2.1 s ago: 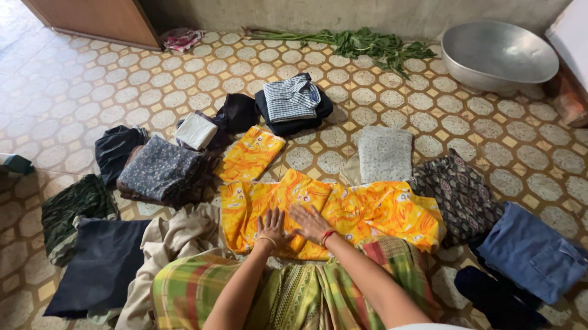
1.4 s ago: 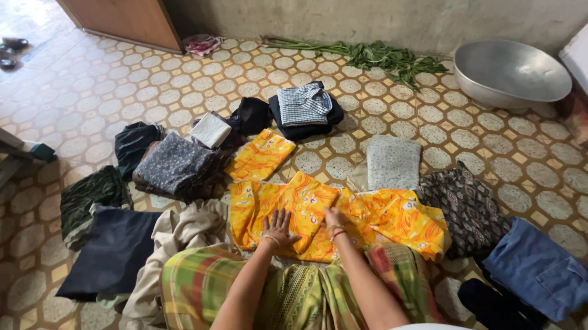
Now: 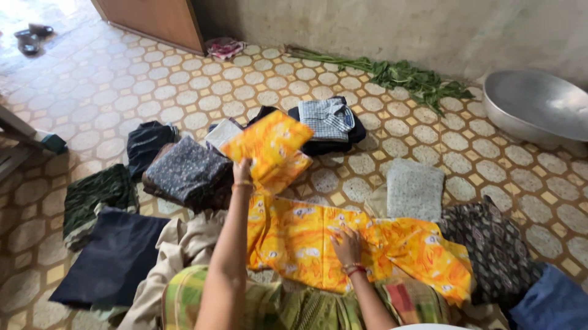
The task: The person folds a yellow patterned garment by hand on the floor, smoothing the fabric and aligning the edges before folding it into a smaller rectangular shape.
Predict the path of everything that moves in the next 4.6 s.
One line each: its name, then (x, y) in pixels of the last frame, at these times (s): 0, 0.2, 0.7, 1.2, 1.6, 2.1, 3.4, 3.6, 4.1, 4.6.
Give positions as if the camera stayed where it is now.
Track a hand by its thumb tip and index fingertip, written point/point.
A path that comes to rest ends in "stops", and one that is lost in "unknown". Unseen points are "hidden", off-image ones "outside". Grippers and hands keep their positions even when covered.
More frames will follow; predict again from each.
small folded yellow patterned cloth: (266, 144) (270, 161) (272, 163) (275, 163) (276, 177) stops
large yellow patterned garment: (354, 249) (354, 249) (354, 249) (354, 249) (358, 245) (353, 244) (373, 250) (371, 248) (328, 194) (304, 181)
left hand: (249, 154)/(247, 150) (257, 180)/(244, 175) (261, 184)/(261, 178) (260, 180)/(248, 179) (260, 211)/(253, 209) (264, 220)/(255, 226) (342, 260)/(337, 243) (345, 239)/(338, 237) (247, 108)/(246, 102) (110, 86)/(106, 81)
right hand: (329, 234)/(335, 229) (330, 232)/(336, 228) (329, 236)/(335, 230) (331, 240)/(336, 231) (326, 243)/(333, 233) (334, 246)/(339, 243) (360, 231)/(358, 225) (355, 233)/(363, 216) (378, 210)/(386, 209) (512, 209)/(513, 214)

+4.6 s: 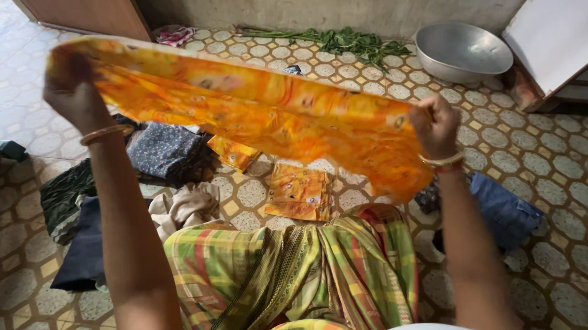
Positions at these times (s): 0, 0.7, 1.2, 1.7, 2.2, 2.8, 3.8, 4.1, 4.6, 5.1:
large yellow patterned garment: (262, 110) (302, 61) (327, 137) (325, 159) (327, 159) (309, 164) (299, 163) stops
left hand: (81, 56)/(76, 52) outside (200, 171)/(199, 168) (205, 187)/(203, 184) (206, 184)/(207, 179) (279, 166)/(281, 162) (364, 155)/(361, 154) (372, 155)/(369, 145) (362, 159)/(357, 151) (389, 164)/(390, 158)
right hand: (414, 108)/(418, 115) (506, 14)/(513, 12) (484, 172)/(484, 168) (451, 184)/(445, 186) (469, 174)/(468, 177) (414, 149)/(417, 147) (372, 162)/(372, 159) (381, 159)/(380, 154) (378, 157)/(381, 153) (391, 161)/(391, 162)

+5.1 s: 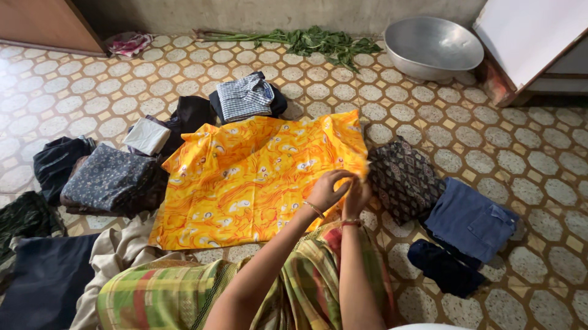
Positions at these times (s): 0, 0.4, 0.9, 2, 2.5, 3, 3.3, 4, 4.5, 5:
large yellow patterned garment: (264, 180) (293, 179) (294, 180) (293, 182) (255, 170) (252, 166) (250, 167) (248, 171) (244, 170) (251, 169)
left hand: (349, 184)/(351, 176) (262, 213)/(255, 205) (254, 222)/(242, 203) (197, 192)/(202, 200) (218, 187)/(212, 188) (229, 193)/(229, 191) (215, 188)/(222, 190) (196, 194)/(204, 194) (222, 190)/(224, 195) (223, 191)/(229, 191)
right hand: (356, 176)/(357, 176) (440, 183)/(440, 187) (472, 189)/(464, 199) (425, 152)/(425, 158) (282, 167)/(274, 165) (238, 184)/(240, 183) (255, 177)/(253, 178) (270, 172)/(267, 172) (222, 193)/(221, 188) (241, 183)/(243, 180)

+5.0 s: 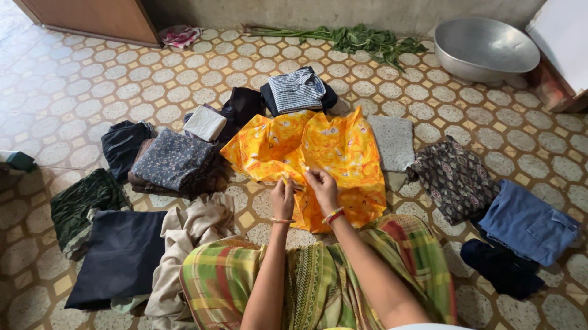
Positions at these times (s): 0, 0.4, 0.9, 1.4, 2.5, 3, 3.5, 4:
large yellow patterned garment: (317, 160) (318, 162) (331, 154) (318, 136) (298, 133) (306, 168) (315, 152) (326, 136)
left hand: (291, 180)/(294, 180) (306, 171)/(310, 174) (334, 130)/(324, 112) (266, 74)/(269, 57) (154, 47)/(161, 37) (139, 55)/(150, 52) (154, 61)/(168, 60) (222, 101)/(203, 88)
right hand: (307, 174)/(307, 171) (314, 173)/(314, 170) (345, 178)/(367, 159) (371, 178)/(382, 163) (426, 131)/(420, 130) (436, 186)/(438, 172) (456, 121)/(465, 119) (457, 81)/(452, 76)

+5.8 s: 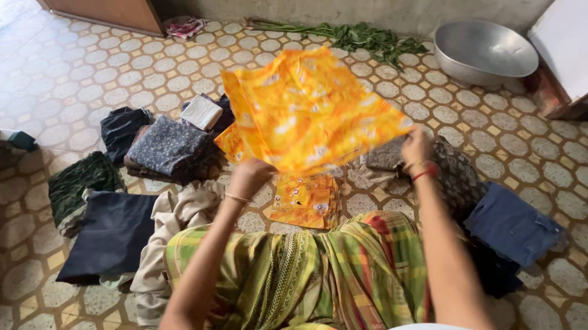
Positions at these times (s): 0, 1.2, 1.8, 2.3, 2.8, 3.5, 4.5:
large yellow patterned garment: (308, 110) (330, 155) (300, 129) (303, 183) (302, 169) (300, 149) (299, 178)
left hand: (275, 171)/(269, 174) (262, 134)/(262, 140) (204, 147)/(206, 148) (231, 206)/(220, 214) (248, 200)/(247, 210) (236, 150)/(236, 149) (242, 185)/(235, 190)
right hand: (402, 137)/(404, 126) (408, 166)/(401, 156) (411, 141)/(397, 146) (372, 213)/(366, 215) (367, 165)/(365, 165) (370, 141)/(374, 142) (359, 181)/(365, 186)

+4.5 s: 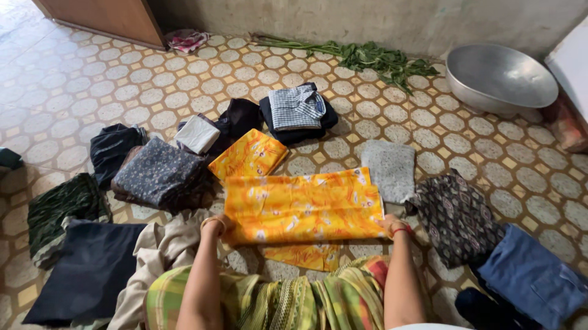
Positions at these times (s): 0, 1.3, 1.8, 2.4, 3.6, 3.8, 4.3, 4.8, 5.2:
large yellow patterned garment: (303, 208) (298, 211) (303, 209) (304, 212) (306, 217) (302, 218) (279, 221) stops
left hand: (242, 217)/(234, 221) (236, 196)/(235, 191) (288, 213)/(287, 197) (236, 215)/(223, 208) (272, 222)/(255, 206) (341, 244)/(333, 222) (303, 221)/(298, 220) (289, 208)/(287, 210) (296, 196)/(290, 194)
right hand: (367, 213)/(373, 218) (365, 193)/(373, 201) (301, 216)/(304, 198) (369, 211)/(384, 209) (372, 223)/(380, 225) (366, 218)/(374, 214) (301, 236)/(303, 233) (316, 220)/(327, 200) (303, 216)/(312, 195)

